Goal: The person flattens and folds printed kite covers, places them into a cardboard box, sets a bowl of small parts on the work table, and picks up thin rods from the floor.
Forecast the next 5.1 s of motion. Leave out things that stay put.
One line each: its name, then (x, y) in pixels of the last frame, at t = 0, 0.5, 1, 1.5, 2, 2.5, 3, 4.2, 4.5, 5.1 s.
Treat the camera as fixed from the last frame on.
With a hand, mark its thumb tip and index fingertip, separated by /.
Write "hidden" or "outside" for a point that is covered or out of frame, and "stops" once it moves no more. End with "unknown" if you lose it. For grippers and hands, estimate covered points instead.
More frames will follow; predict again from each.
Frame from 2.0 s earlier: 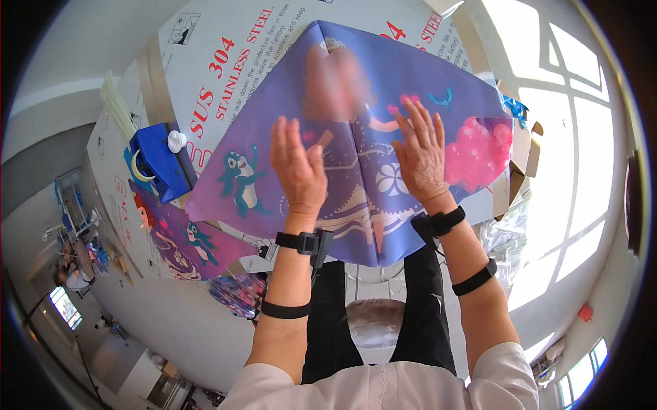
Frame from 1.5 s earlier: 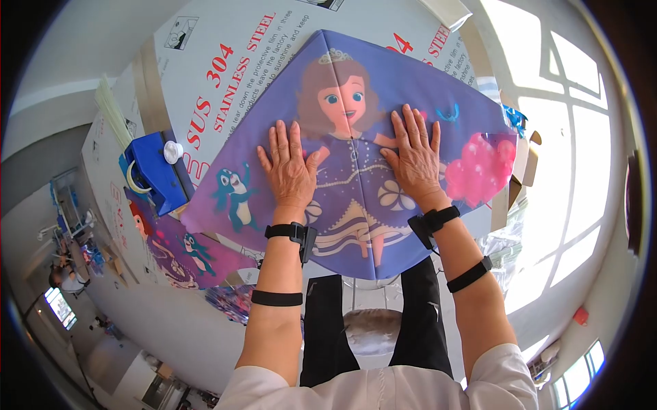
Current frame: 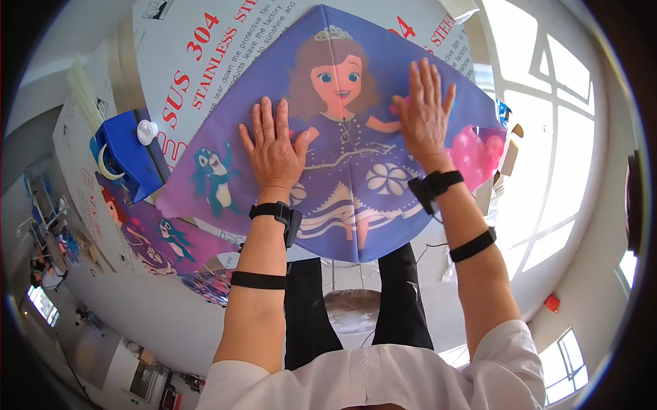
left hand: (307, 130)/(283, 100) (305, 130)/(280, 102) (316, 196)/(291, 173) (302, 198)/(277, 177) (303, 199)/(277, 178) (303, 199)/(278, 179) (302, 199)/(277, 179) (387, 80)/(370, 39) (351, 26)/outside (309, 176)/(304, 163)
right hand: (384, 102)/(401, 68) (396, 176)/(412, 145) (397, 173)/(411, 144) (335, 229)/(342, 202) (323, 246)/(324, 219) (360, 258)/(361, 239) (368, 258)/(368, 261) (421, 142)/(443, 118) (422, 143)/(443, 117) (424, 150)/(450, 124)

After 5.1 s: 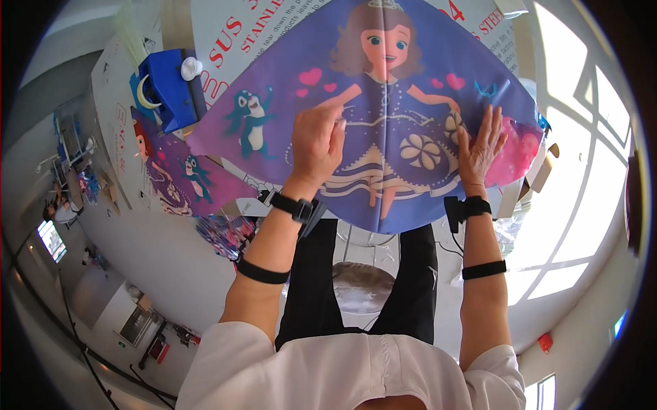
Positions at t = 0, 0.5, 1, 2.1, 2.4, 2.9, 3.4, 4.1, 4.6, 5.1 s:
folded purple princess kite cover: (177, 176) (177, 176) (177, 176) (177, 176) (177, 176) (180, 178) (172, 191) (176, 183) (172, 197) (169, 202)
left hand: (344, 126)/(341, 110) (289, 343)/(288, 332) (266, 315)/(257, 300) (293, 264)/(292, 263) (271, 243)/(274, 244) (179, 217)/(181, 201) (169, 222)/(167, 215) (186, 211)/(176, 208) (163, 225)/(162, 221) (157, 229)/(155, 225)
right hand: (460, 129)/(489, 109) (444, 290)/(446, 275) (427, 241)/(427, 231) (459, 231)/(460, 226) (474, 256)/(475, 252) (305, 244)/(302, 243) (239, 190)/(236, 176) (240, 186)/(241, 177) (218, 190)/(227, 185) (216, 193)/(219, 189)

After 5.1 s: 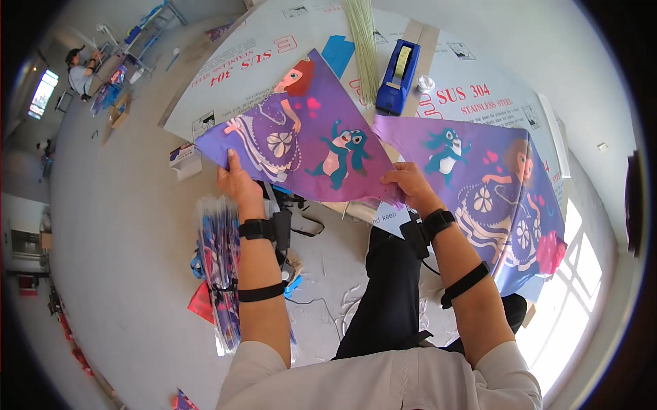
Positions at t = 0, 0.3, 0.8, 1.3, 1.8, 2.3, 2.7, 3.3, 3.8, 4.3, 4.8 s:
folded purple princess kite cover: (305, 138) (333, 142) (343, 152) (337, 144) (344, 150) (546, 300) (521, 334) (500, 302) (494, 303) (497, 302) (515, 298)
left hand: (231, 151)/(229, 146) (316, 148)/(314, 143) (369, 190)/(365, 169) (316, 164)/(299, 167) (326, 182)/(318, 174) (538, 318)/(538, 305) (520, 322)/(520, 313) (442, 296)/(438, 293) (439, 293)/(435, 292) (425, 293)/(423, 287) (458, 299)/(452, 296)
right hand: (382, 177)/(381, 177) (393, 182)/(390, 180) (404, 190)/(396, 189) (372, 162)/(373, 168) (402, 178)/(396, 176) (543, 352)/(543, 344) (516, 355)/(515, 351) (497, 322)/(496, 321) (493, 326)/(493, 328) (482, 320)/(485, 320) (523, 302)/(521, 299)

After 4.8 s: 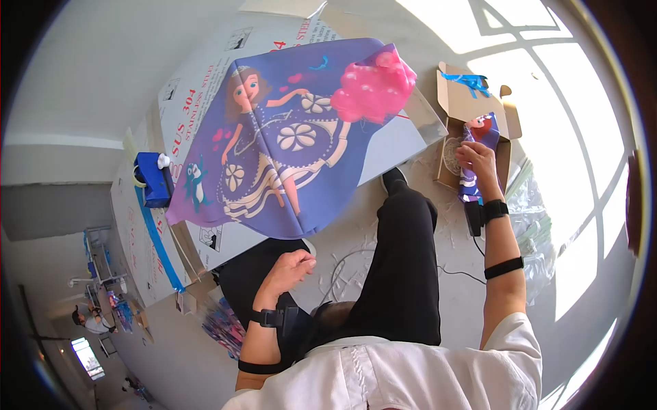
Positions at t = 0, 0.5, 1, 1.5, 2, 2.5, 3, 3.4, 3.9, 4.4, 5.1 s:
purple princess kite cover with pink balloons: (269, 141) (269, 141) (274, 137) (272, 136) (266, 134) (274, 146) (277, 137) (296, 136) (283, 120) (271, 115) (276, 130)
left hand: (315, 264)/(317, 263) (275, 218)/(261, 205) (311, 221)/(283, 184) (323, 235)/(305, 183) (321, 241)/(305, 183) (318, 236)/(295, 187) (235, 193)/(228, 175) (197, 170)/(183, 163) (215, 193)/(207, 190) (188, 129)/(184, 120) (176, 142)/(176, 139)
right hand: (464, 146)/(461, 145) (401, 81)/(415, 57) (398, 58)/(404, 66) (408, 46)/(408, 49) (342, 96)/(335, 92) (325, 190)/(302, 174) (335, 123)/(340, 107) (339, 95)/(336, 93) (286, 39)/(281, 38) (244, 33)/(237, 37) (291, 250)/(299, 239)

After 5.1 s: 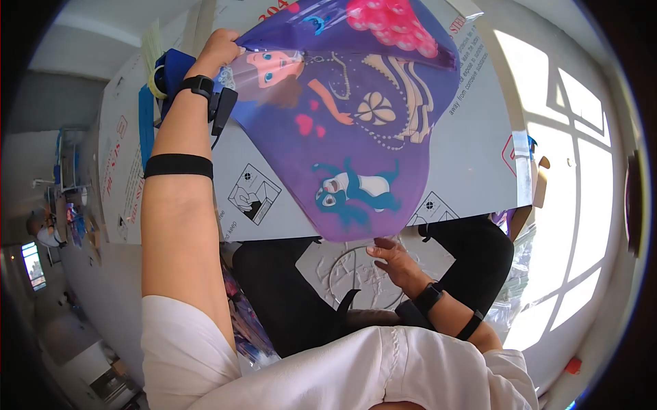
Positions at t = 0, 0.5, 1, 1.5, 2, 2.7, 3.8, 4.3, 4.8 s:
purple princess kite cover with pink balloons: (344, 90) (338, 100) (335, 108) (337, 106) (338, 102) (328, 98) stops
left hand: (243, 52)/(243, 47) (227, 109)/(226, 103) (244, 165)/(244, 160) (240, 162)/(238, 160) (238, 159)/(231, 166) (241, 153)/(233, 159) (234, 164)/(213, 149) (235, 153)/(232, 127) (174, 112)/(145, 114)
right hand: (367, 252)/(369, 237) (436, 231)/(437, 213) (502, 163)/(503, 160) (510, 169)/(508, 173) (504, 175)/(509, 177) (501, 177)/(505, 179) (499, 179)/(514, 167) (493, 178)/(502, 167) (496, 180)/(503, 169)

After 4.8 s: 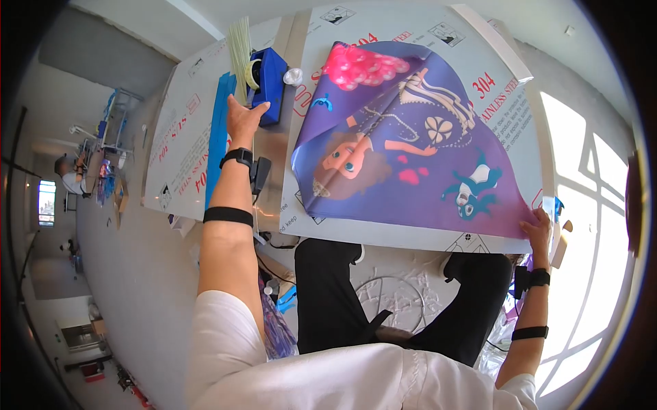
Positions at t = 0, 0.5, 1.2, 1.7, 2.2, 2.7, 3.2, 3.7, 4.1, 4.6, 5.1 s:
blue tape dispenser: (267, 84) (268, 91) (273, 116) stops
left hand: (265, 103)/(235, 95) (275, 117)/(258, 117) (280, 146)/(250, 135) (300, 181)/(292, 170) (307, 177)/(298, 179) (294, 230)/(286, 226) (323, 337)/(308, 342) (342, 317)/(332, 319) (448, 250)/(452, 223) unknown
right hand: (523, 225)/(530, 217) (525, 224)/(531, 219) (521, 223)/(529, 213) (519, 220)/(530, 209) (519, 217)/(529, 209) (528, 261)/(537, 252) (474, 361)/(477, 365) (493, 318)/(488, 325) (495, 295)/(493, 295) (505, 254)/(502, 256) (500, 266)/(501, 267)

